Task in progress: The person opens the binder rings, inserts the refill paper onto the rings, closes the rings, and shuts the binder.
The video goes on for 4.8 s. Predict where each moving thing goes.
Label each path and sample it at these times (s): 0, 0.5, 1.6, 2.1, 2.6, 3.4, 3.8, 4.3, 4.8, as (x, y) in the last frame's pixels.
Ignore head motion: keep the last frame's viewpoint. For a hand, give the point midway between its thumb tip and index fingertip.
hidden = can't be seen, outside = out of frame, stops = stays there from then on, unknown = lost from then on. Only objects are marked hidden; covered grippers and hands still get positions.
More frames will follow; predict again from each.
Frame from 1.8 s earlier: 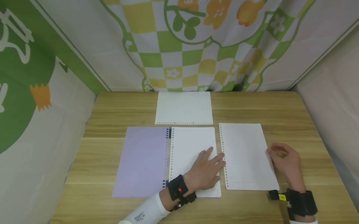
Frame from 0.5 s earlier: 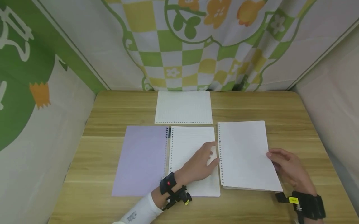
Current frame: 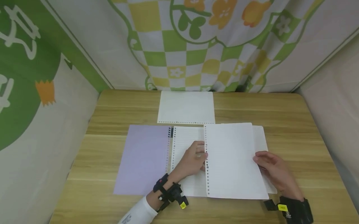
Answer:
white lined refill sheet: (233, 161) (217, 163) (197, 160) stops
left hand: (201, 147) (188, 151) (171, 145) (173, 147) unknown
right hand: (245, 155) (231, 154) (211, 151) (210, 151) (211, 150) (210, 151) (210, 152) (211, 152) (221, 151)

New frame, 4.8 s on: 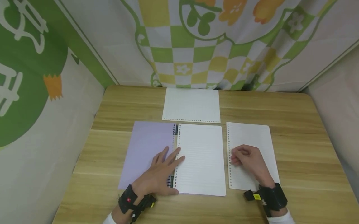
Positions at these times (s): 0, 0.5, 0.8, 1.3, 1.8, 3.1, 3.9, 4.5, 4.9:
white lined refill sheet: (251, 156) (251, 156) (251, 156) (251, 156) (253, 158) (259, 155) (232, 159) (217, 161) (209, 158)
left hand: (177, 172) (188, 163) (203, 159) (224, 178) (224, 180) (221, 161) (202, 147) (190, 147) (180, 143)
right hand: (226, 150) (241, 148) (255, 148) (260, 156) (265, 155) (270, 156) (243, 159) (233, 154) (225, 152)

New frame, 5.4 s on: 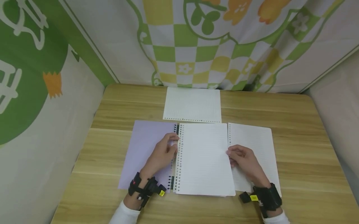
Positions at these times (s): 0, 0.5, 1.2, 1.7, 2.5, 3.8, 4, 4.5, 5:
left hand: (173, 140) (176, 143) (177, 143) (176, 143) (175, 160) (176, 174) (177, 174) (196, 167) (221, 175)
right hand: (221, 151) (219, 151) (218, 150) (218, 150) (218, 150) (224, 148) (228, 148) (243, 147) (259, 157)

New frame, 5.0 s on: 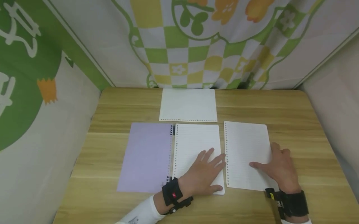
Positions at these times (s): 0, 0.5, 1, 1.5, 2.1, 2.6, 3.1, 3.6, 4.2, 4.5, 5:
white lined refill sheet: (249, 155) (249, 155) (250, 156) (254, 155) (254, 152) (237, 156) (221, 155) (210, 152) (203, 154) (201, 156) (199, 157)
left hand: (218, 174) (225, 181) (225, 179) (221, 168) (210, 147) (200, 139) (190, 135) (180, 130) (170, 132) stops
right hand: (255, 154) (260, 155) (266, 153) (269, 152) (263, 153) (248, 155) (234, 154) (224, 140) (218, 142) (215, 144) (213, 145)

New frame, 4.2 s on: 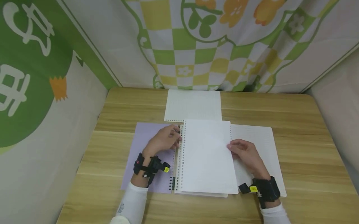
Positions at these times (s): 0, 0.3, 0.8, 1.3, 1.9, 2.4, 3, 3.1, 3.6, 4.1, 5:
left hand: (175, 133) (172, 133) (174, 134) (175, 134) (174, 162) (173, 172) (173, 171) (173, 171) (198, 163) (226, 180) (225, 171)
right hand: (222, 144) (219, 146) (218, 147) (217, 148) (217, 147) (217, 147) (224, 146) (227, 145) (252, 153) (262, 160) (271, 162)

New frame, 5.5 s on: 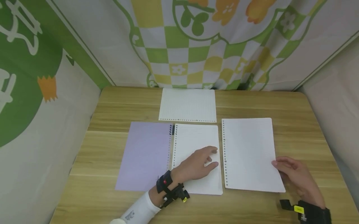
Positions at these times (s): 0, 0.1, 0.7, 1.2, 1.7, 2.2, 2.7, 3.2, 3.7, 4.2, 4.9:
white lined refill sheet: (251, 154) (248, 153) (223, 156) (212, 159) (204, 162) (198, 158) stops
left hand: (212, 154) (210, 153) (192, 146) (183, 148) (176, 149) (168, 144) (172, 143) (173, 143) (171, 151) (171, 169) (172, 170)
right hand: (263, 161) (260, 160) (238, 160) (228, 154) (218, 151) (211, 148) stops

